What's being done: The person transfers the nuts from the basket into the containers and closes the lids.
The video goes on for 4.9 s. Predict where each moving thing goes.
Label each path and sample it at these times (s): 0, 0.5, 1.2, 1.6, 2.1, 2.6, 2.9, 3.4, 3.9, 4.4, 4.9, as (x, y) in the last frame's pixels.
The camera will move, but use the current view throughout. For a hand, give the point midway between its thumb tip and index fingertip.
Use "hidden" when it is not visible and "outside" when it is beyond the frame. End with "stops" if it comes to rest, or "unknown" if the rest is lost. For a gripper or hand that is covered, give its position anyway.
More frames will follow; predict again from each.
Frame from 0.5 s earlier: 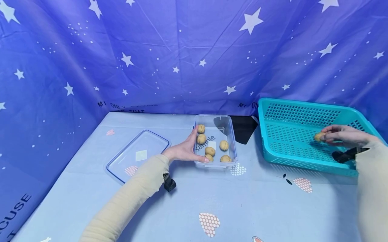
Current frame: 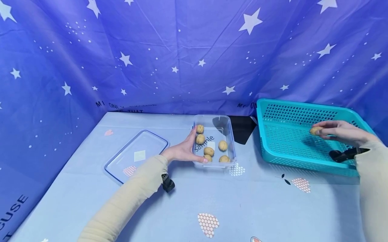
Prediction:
walnut: (316, 131) (304, 125) (282, 126) (273, 127) (259, 130) (244, 136) (236, 140) (226, 146) (217, 156) stops
right hand: (318, 129) (306, 126) (285, 125) (275, 126) (261, 130) (246, 137) (238, 141) (227, 147) (228, 144) (228, 143) (216, 142)

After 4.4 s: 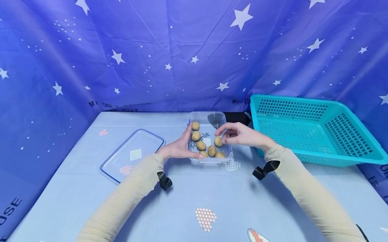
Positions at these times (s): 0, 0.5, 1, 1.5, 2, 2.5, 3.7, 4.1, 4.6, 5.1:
clear plastic lid with blue rim: (133, 156) (133, 156) (133, 156) (133, 156) (133, 156) (133, 156) (141, 149) (146, 144) (155, 137) (176, 128)
left hand: (199, 139) (184, 135) (156, 132) (134, 134) (126, 142) (127, 144) (128, 136) (132, 133) (141, 129) (157, 124)
right hand: (223, 138) (211, 138) (190, 142) (169, 146) (159, 154) (157, 158) (159, 147) (162, 142) (174, 135) (193, 123)

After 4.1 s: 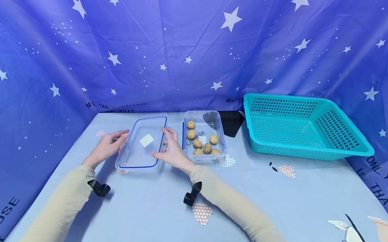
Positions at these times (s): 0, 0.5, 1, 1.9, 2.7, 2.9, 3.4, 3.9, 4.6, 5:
clear plastic lid with blue rim: (143, 143) (152, 135) (172, 125) (192, 112) (189, 105) (191, 106) (189, 113) (195, 117) (200, 126) (203, 129)
left hand: (129, 132) (137, 128) (154, 123) (175, 94) (186, 98) (185, 101) (177, 103) (175, 107) (185, 119) (190, 123)
right hand: (159, 140) (170, 133) (188, 120) (209, 110) (190, 115) (189, 117) (206, 109) (216, 109) (220, 119) (223, 122)

